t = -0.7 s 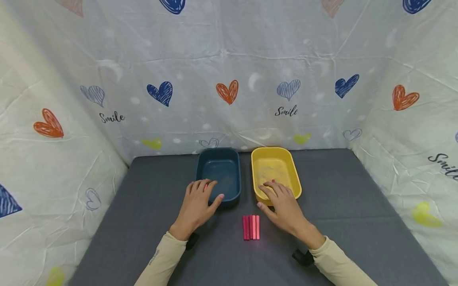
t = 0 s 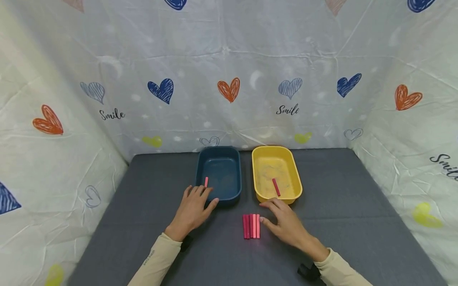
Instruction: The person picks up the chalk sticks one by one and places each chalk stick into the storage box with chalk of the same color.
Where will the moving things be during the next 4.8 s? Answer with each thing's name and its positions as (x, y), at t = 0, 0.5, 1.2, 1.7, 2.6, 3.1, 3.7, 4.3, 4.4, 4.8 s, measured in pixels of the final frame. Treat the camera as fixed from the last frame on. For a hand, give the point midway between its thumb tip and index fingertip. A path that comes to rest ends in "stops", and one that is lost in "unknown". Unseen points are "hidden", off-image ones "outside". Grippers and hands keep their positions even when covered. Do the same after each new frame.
light pink chalk stick: (258, 226) (258, 226) (258, 226) (259, 225) (254, 198) (244, 186) (229, 177) (221, 173) (219, 173) (213, 176)
right hand: (245, 210) (243, 218) (242, 223) (243, 222) (239, 197) (229, 184) (216, 175) (207, 171) (206, 171) (199, 174)

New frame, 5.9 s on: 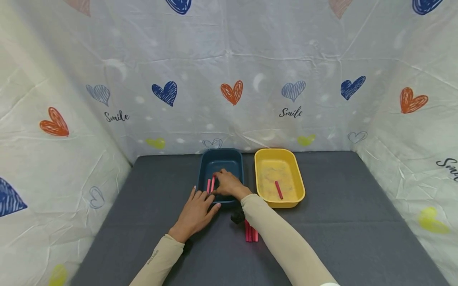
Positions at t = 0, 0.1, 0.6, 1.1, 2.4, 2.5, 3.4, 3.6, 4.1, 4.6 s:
right hand: (199, 181) (199, 180) (197, 174) (202, 179) (227, 204) (229, 206) (241, 219) (242, 221) (243, 224) (243, 226)

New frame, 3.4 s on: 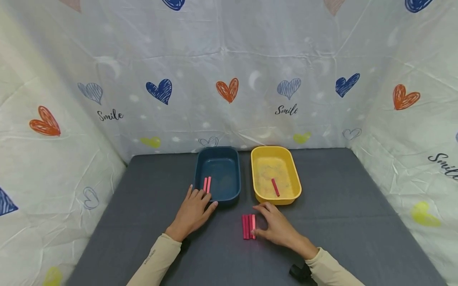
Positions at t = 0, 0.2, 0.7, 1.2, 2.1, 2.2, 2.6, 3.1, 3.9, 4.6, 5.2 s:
light pink chalk stick: (254, 226) (254, 226) (254, 226) (253, 227) (247, 202) (245, 198) (238, 186) (228, 180) (213, 179) (211, 182) (211, 185)
right hand: (238, 217) (239, 220) (240, 223) (240, 224) (234, 202) (233, 197) (225, 185) (215, 179) (201, 177) (198, 180) (199, 183)

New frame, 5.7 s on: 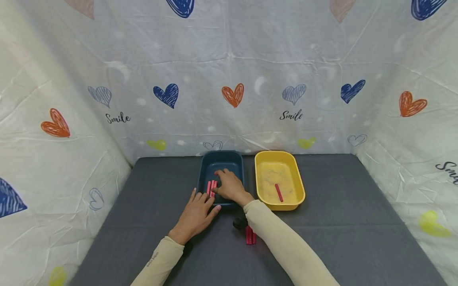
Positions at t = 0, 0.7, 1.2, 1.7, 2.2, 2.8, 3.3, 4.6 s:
right hand: (201, 180) (208, 179) (222, 185) (244, 187) (261, 190) (272, 197) (274, 202) (275, 204)

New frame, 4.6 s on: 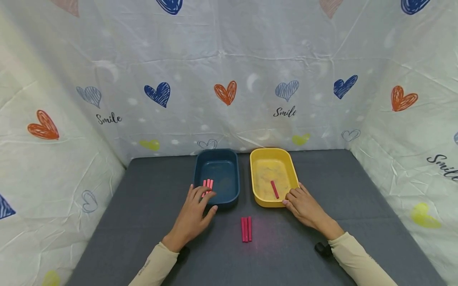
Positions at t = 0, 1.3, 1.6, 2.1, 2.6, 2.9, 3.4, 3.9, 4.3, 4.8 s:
dark pink chalk stick: (243, 230) (243, 230) (243, 230) (243, 230) (243, 230) (243, 229) (243, 226) (246, 211) (254, 199) (264, 184)
left hand: (204, 199) (229, 226) (229, 226) (229, 228) (229, 227) (230, 227) (230, 223) (233, 209) (241, 197) (250, 184)

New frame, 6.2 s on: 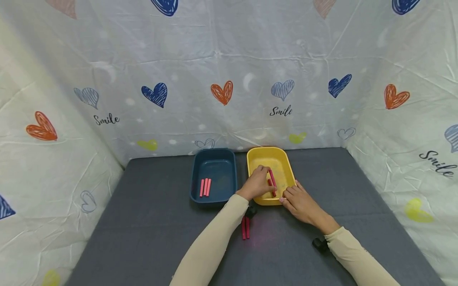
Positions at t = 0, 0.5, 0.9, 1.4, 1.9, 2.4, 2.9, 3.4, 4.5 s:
dark pink chalk stick: (273, 179) (275, 181) (274, 183) (284, 183) stops
left hand: (259, 177) (260, 180) (260, 184) (260, 177) (255, 174) (251, 177) (245, 186) (237, 202) (231, 222)

